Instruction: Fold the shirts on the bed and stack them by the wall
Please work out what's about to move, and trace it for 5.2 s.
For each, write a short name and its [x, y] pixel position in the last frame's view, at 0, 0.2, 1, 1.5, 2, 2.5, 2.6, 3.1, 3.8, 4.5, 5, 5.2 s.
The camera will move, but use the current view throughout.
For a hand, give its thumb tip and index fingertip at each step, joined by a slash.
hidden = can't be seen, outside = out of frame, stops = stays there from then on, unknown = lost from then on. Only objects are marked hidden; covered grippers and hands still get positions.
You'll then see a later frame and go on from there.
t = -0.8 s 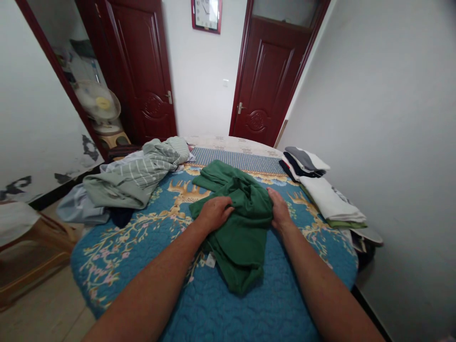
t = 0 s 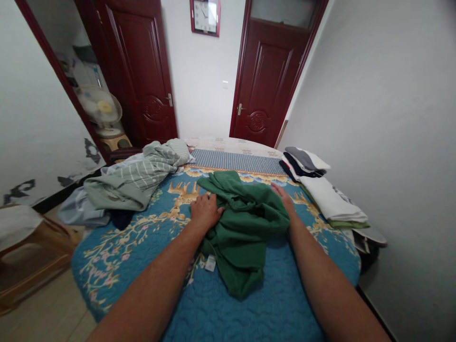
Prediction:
dark green shirt: [241, 220] [237, 223] [233, 210] [236, 209] [236, 207] [236, 207] [238, 208] [236, 210] [243, 199] [240, 194] [237, 200] [236, 197]
left hand: [222, 207]/[214, 200] [216, 209]/[211, 206] [201, 189]/[192, 186] [223, 214]/[224, 206] [248, 228]/[246, 233] [246, 220]/[249, 218] [245, 225]/[247, 218] [237, 231]/[249, 225] [226, 218]/[228, 201] [190, 187]/[196, 182] [222, 199]/[231, 185] [243, 212]/[250, 204]
right hand: [270, 189]/[270, 184] [249, 207]/[248, 207] [291, 191]/[290, 191] [297, 194]/[295, 187] [288, 196]/[293, 184] [292, 196]/[290, 190] [303, 196]/[305, 191] [282, 199]/[280, 192] [308, 191]/[306, 192] [280, 197]/[279, 191] [260, 202]/[258, 201] [255, 206]/[251, 203]

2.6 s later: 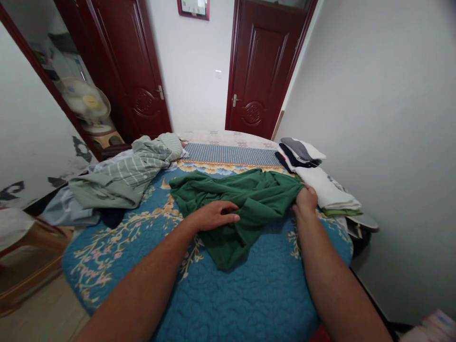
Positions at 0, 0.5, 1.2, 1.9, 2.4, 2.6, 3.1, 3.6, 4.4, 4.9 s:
dark green shirt: [232, 201] [231, 204] [237, 192] [234, 187] [231, 193] [229, 191] [231, 195] [229, 194] [220, 194] [221, 198]
left hand: [239, 218]/[241, 211] [232, 224]/[243, 218] [220, 212]/[222, 195] [183, 182]/[188, 176] [215, 193]/[223, 179] [237, 205]/[243, 197] [224, 193]/[225, 195] [208, 181]/[212, 181] [180, 185]/[172, 178] [216, 196]/[213, 188]
right hand: [298, 186]/[299, 182] [277, 190]/[275, 184] [302, 181]/[301, 183] [274, 189]/[273, 183] [254, 195]/[252, 193] [248, 199]/[245, 196] [265, 187]/[261, 185] [246, 215]/[242, 212] [274, 190]/[275, 180] [241, 206]/[230, 193]

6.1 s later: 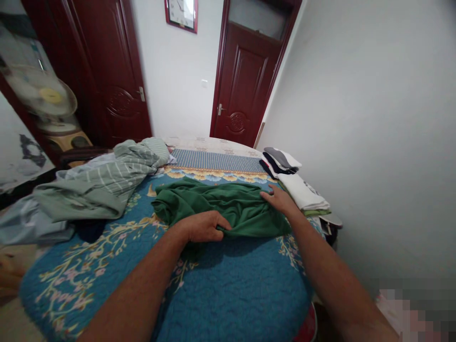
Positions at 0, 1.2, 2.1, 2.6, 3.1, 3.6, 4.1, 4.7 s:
dark green shirt: [217, 209] [214, 201] [217, 203] [212, 200] [213, 201] [221, 204] stops
right hand: [261, 193]/[267, 186] [255, 221]/[250, 214] [300, 217]/[296, 212] [293, 211]/[288, 207] [296, 209]/[290, 208] [296, 211]/[291, 209] [295, 213]/[291, 209] [289, 217]/[288, 216]

